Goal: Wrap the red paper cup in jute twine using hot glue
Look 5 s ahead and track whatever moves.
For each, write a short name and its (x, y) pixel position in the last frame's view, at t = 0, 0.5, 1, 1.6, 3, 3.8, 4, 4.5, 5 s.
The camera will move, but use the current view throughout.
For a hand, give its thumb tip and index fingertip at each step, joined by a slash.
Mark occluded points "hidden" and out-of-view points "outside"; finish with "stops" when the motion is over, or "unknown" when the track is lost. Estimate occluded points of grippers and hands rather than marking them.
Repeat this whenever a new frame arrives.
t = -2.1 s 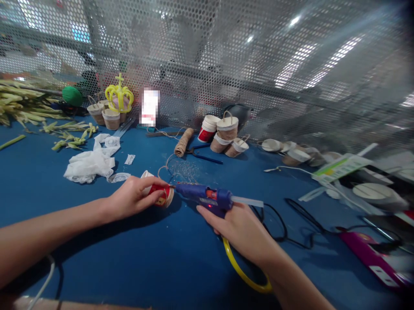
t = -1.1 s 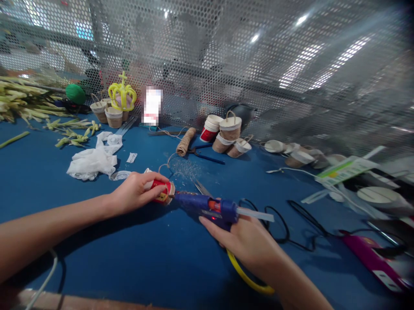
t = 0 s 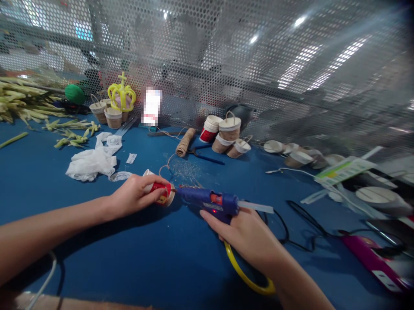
red paper cup: (160, 190) (160, 190) (160, 188) (163, 197) (168, 210) (167, 210) (165, 200) (165, 186) (164, 203)
blue hot glue gun: (212, 201) (216, 199) (230, 165) (232, 179) stops
jute twine strand: (164, 167) (164, 167) (164, 167) (164, 167) (187, 183) (186, 186) (180, 179) (183, 185) (179, 182)
left hand: (163, 189)/(169, 186) (163, 188)/(167, 184) (161, 191)/(168, 185) (162, 204)/(172, 197) (166, 213)/(174, 207) (165, 218)/(177, 213) (164, 203)/(172, 196) (162, 186)/(165, 165) (167, 197)/(175, 190)
right hand: (203, 210)/(207, 222) (204, 208)/(215, 222) (225, 166)/(229, 178) (182, 176)/(174, 192) (178, 185)/(177, 193) (176, 190)/(174, 197) (186, 178)/(185, 183) (180, 190)/(185, 197) (189, 178)/(180, 181)

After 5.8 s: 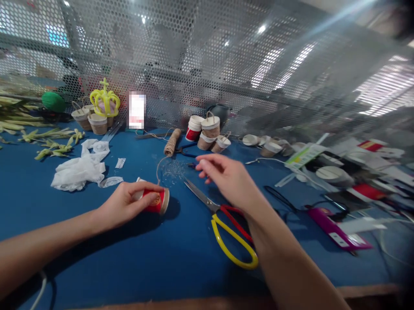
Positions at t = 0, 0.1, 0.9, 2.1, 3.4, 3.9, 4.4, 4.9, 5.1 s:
blue hot glue gun: (199, 167) (199, 167) (208, 181) (201, 202) (201, 196) (202, 194) (203, 201) stops
left hand: (156, 195)/(163, 193) (155, 193)/(162, 191) (154, 189)/(160, 189) (156, 185)/(161, 187) (155, 191)/(165, 189) (155, 193)/(165, 190) (157, 192)/(165, 191) stops
right hand: (200, 161)/(194, 160) (208, 160)/(205, 160) (198, 194)/(197, 198) (196, 208)/(203, 217) (196, 201)/(200, 210) (197, 199)/(200, 208) (199, 207)/(203, 217) (199, 206)/(200, 215) (199, 211)/(202, 219)

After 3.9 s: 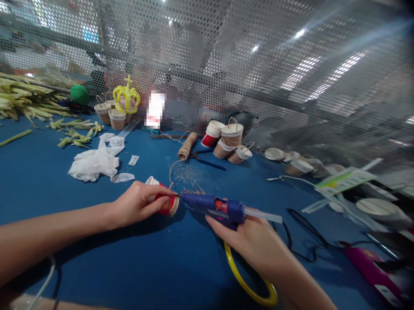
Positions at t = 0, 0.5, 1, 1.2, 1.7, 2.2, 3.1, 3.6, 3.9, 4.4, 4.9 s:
blue hot glue gun: (217, 208) (218, 217) (219, 215) (217, 218) (220, 212) (215, 205) (218, 218) (215, 220) (221, 214) (222, 211) (234, 191)
left hand: (165, 198)/(175, 196) (167, 197)/(175, 197) (166, 197)/(175, 196) (167, 194)/(175, 195) (166, 199)/(175, 196) (166, 203)/(175, 199) (166, 198)/(175, 197) (167, 196)/(174, 196) (165, 200)/(175, 196) (166, 207)/(175, 206) (165, 201)/(172, 199)
right hand: (210, 212)/(213, 223) (212, 222)/(216, 235) (212, 220)/(213, 231) (211, 226)/(214, 235) (211, 217)/(213, 228) (211, 209)/(210, 218) (212, 223)/(216, 236) (211, 225)/(217, 239) (214, 217)/(224, 234) (216, 216)/(218, 227) (220, 201)/(231, 210)

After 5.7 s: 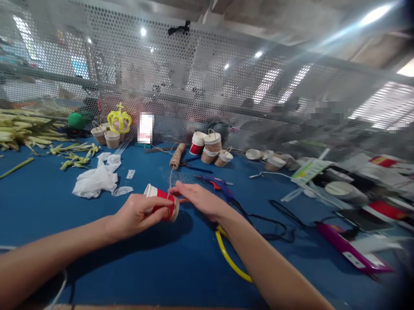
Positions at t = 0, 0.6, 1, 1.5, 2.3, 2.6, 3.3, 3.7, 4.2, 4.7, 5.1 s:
red paper cup: (163, 203) (163, 212) (165, 215) (165, 212) (158, 199) (162, 192) (164, 208) (167, 220) (165, 217) (166, 222) (163, 212)
jute twine strand: (171, 183) (181, 191) (180, 194) (179, 195) (174, 187) (175, 189) (173, 187) (167, 185) (170, 185) (170, 188) (160, 180)
left hand: (164, 209)/(171, 206) (166, 204)/(171, 197) (165, 210)/(173, 205) (164, 215)/(172, 211) (159, 191)/(163, 189) (161, 191)/(160, 174) (168, 209)/(172, 197) (170, 219)/(178, 207) (166, 218)/(175, 207) (169, 217)/(174, 210) (166, 206)/(168, 204)
right hand: (176, 180)/(170, 196) (181, 180)/(179, 187) (178, 185)/(178, 192) (176, 191)/(176, 198) (179, 189)/(177, 199) (173, 201)/(179, 206) (185, 181)/(170, 190) (178, 183)/(160, 192) (176, 183)/(159, 194) (176, 186)/(159, 194) (224, 176)/(219, 179)

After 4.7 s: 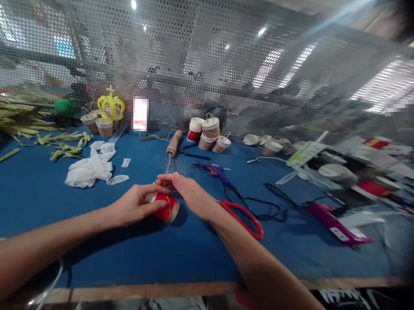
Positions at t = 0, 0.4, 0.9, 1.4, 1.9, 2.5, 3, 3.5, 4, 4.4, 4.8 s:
red paper cup: (164, 207) (160, 198) (159, 197) (157, 192) (157, 191) (157, 191) (157, 191) (158, 192) stops
blue hot glue gun: (217, 171) (217, 171) (216, 165) (207, 175) (201, 189) (200, 194) (200, 198) (201, 192) (201, 192) (202, 195) (202, 188)
jute twine strand: (166, 174) (157, 165) stops
left hand: (166, 202)/(171, 196) (163, 191)/(165, 190) (160, 191)/(163, 188) (158, 184)/(160, 184) (158, 184)/(158, 183) (159, 183)/(159, 182) (158, 183)/(160, 182) (158, 187)/(160, 183) (158, 187)/(160, 183) (159, 187)/(161, 184) (158, 193)/(163, 186)
right hand: (172, 171)/(155, 180) (222, 160)/(216, 164) (215, 172)/(218, 168) (197, 189)/(197, 196) (195, 201)/(206, 210) (198, 201)/(203, 210) (197, 205)/(205, 212) (198, 198)/(201, 205) (199, 199)/(200, 206) (199, 203)/(202, 209) (199, 195)/(204, 204)

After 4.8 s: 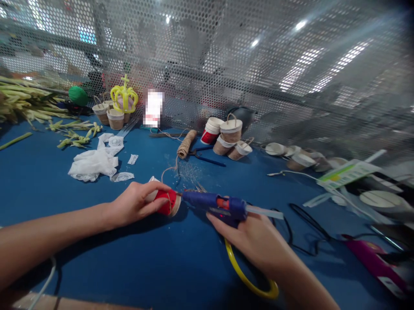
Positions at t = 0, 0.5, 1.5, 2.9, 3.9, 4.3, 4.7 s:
blue hot glue gun: (219, 206) (220, 204) (217, 218) (221, 212) (226, 201) (247, 167) (231, 179)
right hand: (211, 210)/(215, 222) (215, 210)/(209, 218) (211, 220)/(213, 229) (212, 217)/(214, 225) (213, 211)/(233, 233) (234, 169)/(236, 183) (229, 169)/(241, 190)

